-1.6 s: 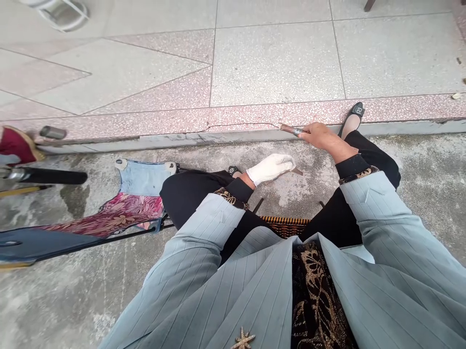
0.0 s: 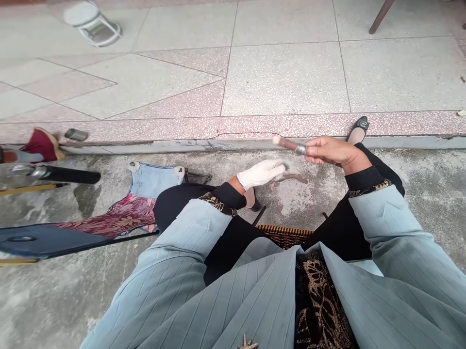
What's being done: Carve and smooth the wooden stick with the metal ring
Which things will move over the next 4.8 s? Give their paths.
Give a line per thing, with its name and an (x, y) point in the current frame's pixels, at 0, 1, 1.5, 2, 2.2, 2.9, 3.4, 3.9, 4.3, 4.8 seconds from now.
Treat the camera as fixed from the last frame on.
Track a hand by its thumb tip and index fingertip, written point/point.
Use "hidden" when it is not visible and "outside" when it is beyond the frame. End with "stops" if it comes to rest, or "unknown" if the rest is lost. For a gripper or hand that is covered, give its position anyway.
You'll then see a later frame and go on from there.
wooden stick with metal ring: (301, 149) (294, 187) (302, 141) (301, 187) (301, 163) (298, 147) (306, 159) (304, 142) (296, 186) (306, 135)
curved brown sanding strip: (293, 177) (289, 172) (299, 181) (291, 182) (295, 181) (298, 182) (297, 182) (295, 188) (286, 177) (290, 188)
left hand: (286, 168)/(288, 173) (282, 170)/(281, 172) (297, 180)/(293, 187) (288, 179)/(284, 184) (291, 171)/(289, 176) (298, 175)/(295, 183) (294, 169)/(291, 176) (295, 178)/(293, 183) (282, 162)/(281, 167) (297, 175)/(294, 181)
right hand: (304, 153)/(299, 159) (298, 189)/(303, 189) (300, 144)/(307, 152) (305, 190)/(309, 187) (305, 169)/(299, 172) (300, 152)/(303, 154) (309, 164)/(305, 169) (306, 145)/(309, 149) (302, 186)/(305, 189) (304, 139)/(309, 149)

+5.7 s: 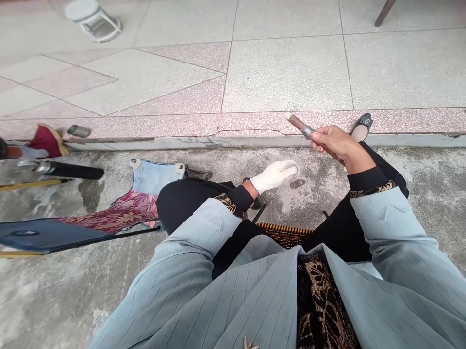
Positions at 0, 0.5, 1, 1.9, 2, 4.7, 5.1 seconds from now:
wooden stick with metal ring: (307, 132) (300, 181) (301, 144) (308, 133) (304, 137) (297, 184) (295, 146)
curved brown sanding strip: (296, 183) (280, 180) (297, 179) hidden hidden hidden (275, 191)
left hand: (298, 169)/(296, 176) (290, 167)/(287, 172) (295, 170)/(293, 178) (294, 170)/(294, 176) (294, 171)/(293, 177) (288, 181)/(286, 184) (285, 167)/(284, 174)
right hand: (305, 136)/(309, 146) (306, 183)/(314, 184) (302, 147)/(309, 155) (304, 135)/(302, 133) (303, 143)/(301, 141) (303, 183)/(304, 183) (300, 152)/(298, 157)

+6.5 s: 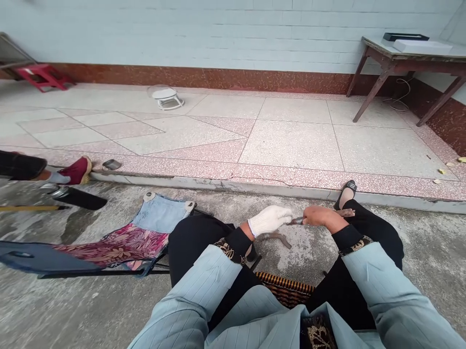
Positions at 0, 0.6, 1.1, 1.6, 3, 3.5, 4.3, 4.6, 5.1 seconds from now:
wooden stick with metal ring: (303, 220) (302, 202) (305, 217) (307, 190) (310, 215) (308, 192) (308, 211) (314, 187) (315, 188)
left hand: (290, 221)/(290, 224) (293, 214)/(292, 218) (295, 220)/(293, 225) (301, 218)/(298, 225) (301, 224)/(300, 229) (298, 217)/(297, 223) (300, 215)/(299, 221) (300, 221)/(297, 227) (294, 207)/(293, 214)
right hand: (304, 224)/(309, 225) (305, 207)/(312, 213) (306, 220)/(312, 224) (309, 194)/(310, 200) (312, 216)/(316, 218) (308, 196)/(311, 202) (311, 217)/(304, 216) (314, 191)/(320, 196) (318, 190)/(318, 192)

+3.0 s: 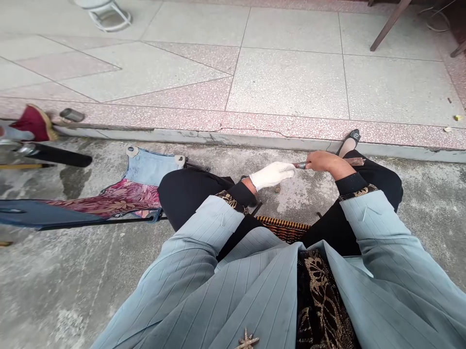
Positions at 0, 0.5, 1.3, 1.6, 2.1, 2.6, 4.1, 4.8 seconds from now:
wooden stick with metal ring: (304, 166) (304, 141) (303, 162) (312, 135) (314, 135) (311, 141) (310, 136) (306, 160)
left hand: (295, 175)/(293, 179) (292, 168)/(291, 174) (294, 166)/(293, 171) (293, 172)/(291, 177) (288, 157)/(287, 165) (293, 171)/(292, 176) (298, 170)/(296, 177) (291, 167)/(291, 172)
right hand: (306, 167)/(310, 169) (304, 146)/(307, 153) (307, 167)/(299, 167) (312, 140)/(318, 146) (317, 138)/(316, 141) (309, 146)/(311, 149) (308, 140)/(315, 147) (307, 166)/(313, 165)

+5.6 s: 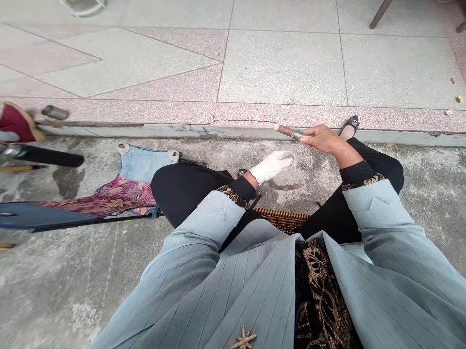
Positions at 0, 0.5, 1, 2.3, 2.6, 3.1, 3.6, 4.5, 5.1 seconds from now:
wooden stick with metal ring: (297, 135) (297, 171) (304, 137) (301, 159) (293, 158) (303, 160) (305, 142) (295, 149) (299, 174)
curved brown sanding strip: (284, 186) (275, 185) (280, 180) hidden hidden (292, 180) (292, 180) (293, 183) (289, 183)
left hand: (295, 161)/(293, 167) (289, 162)/(286, 165) (298, 165)/(298, 171) (291, 169)/(289, 171) (289, 160)/(290, 164) (295, 168)/(294, 172) (296, 165)/(294, 170) (292, 167)/(294, 169) (291, 172)/(290, 175)
right hand: (297, 140)/(305, 147) (300, 175)/(307, 173) (304, 143)/(313, 148) (303, 163)/(311, 164) (297, 165)/(302, 167) (304, 161)/(310, 163) (309, 149)/(316, 153) (298, 156)/(304, 161) (304, 176)/(309, 177)

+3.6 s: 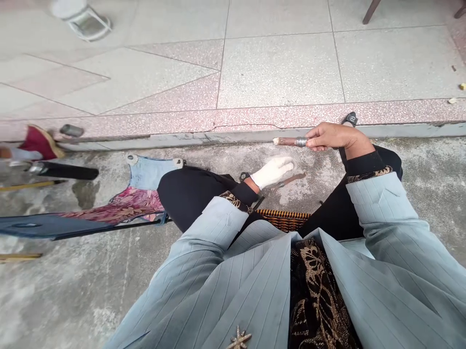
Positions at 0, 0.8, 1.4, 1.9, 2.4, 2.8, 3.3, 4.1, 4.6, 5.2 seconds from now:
wooden stick with metal ring: (301, 142) (291, 149) (298, 173) (296, 145) (297, 162) (297, 149) (292, 161) (291, 188) (295, 150) (292, 177)
curved brown sanding strip: (291, 179) (293, 182) (288, 182) (289, 181) (288, 182) (290, 182) (290, 182) (283, 188) (284, 187) (285, 185)
left hand: (294, 165)/(293, 170) (290, 166)/(293, 168) (290, 172)/(289, 174) (290, 170)/(289, 175) (287, 167)/(288, 171) (289, 172)/(289, 175) (290, 166)/(289, 171) (293, 177)/(292, 179) unknown
right hand: (305, 148)/(313, 152) (295, 155)/(302, 160) (304, 175)/(309, 176) (296, 148)/(303, 155) (299, 167)/(302, 171) (299, 153)/(303, 157) (295, 167)/(302, 171) (296, 188)/(304, 188) (298, 153)/(301, 156) (299, 180)/(305, 182)

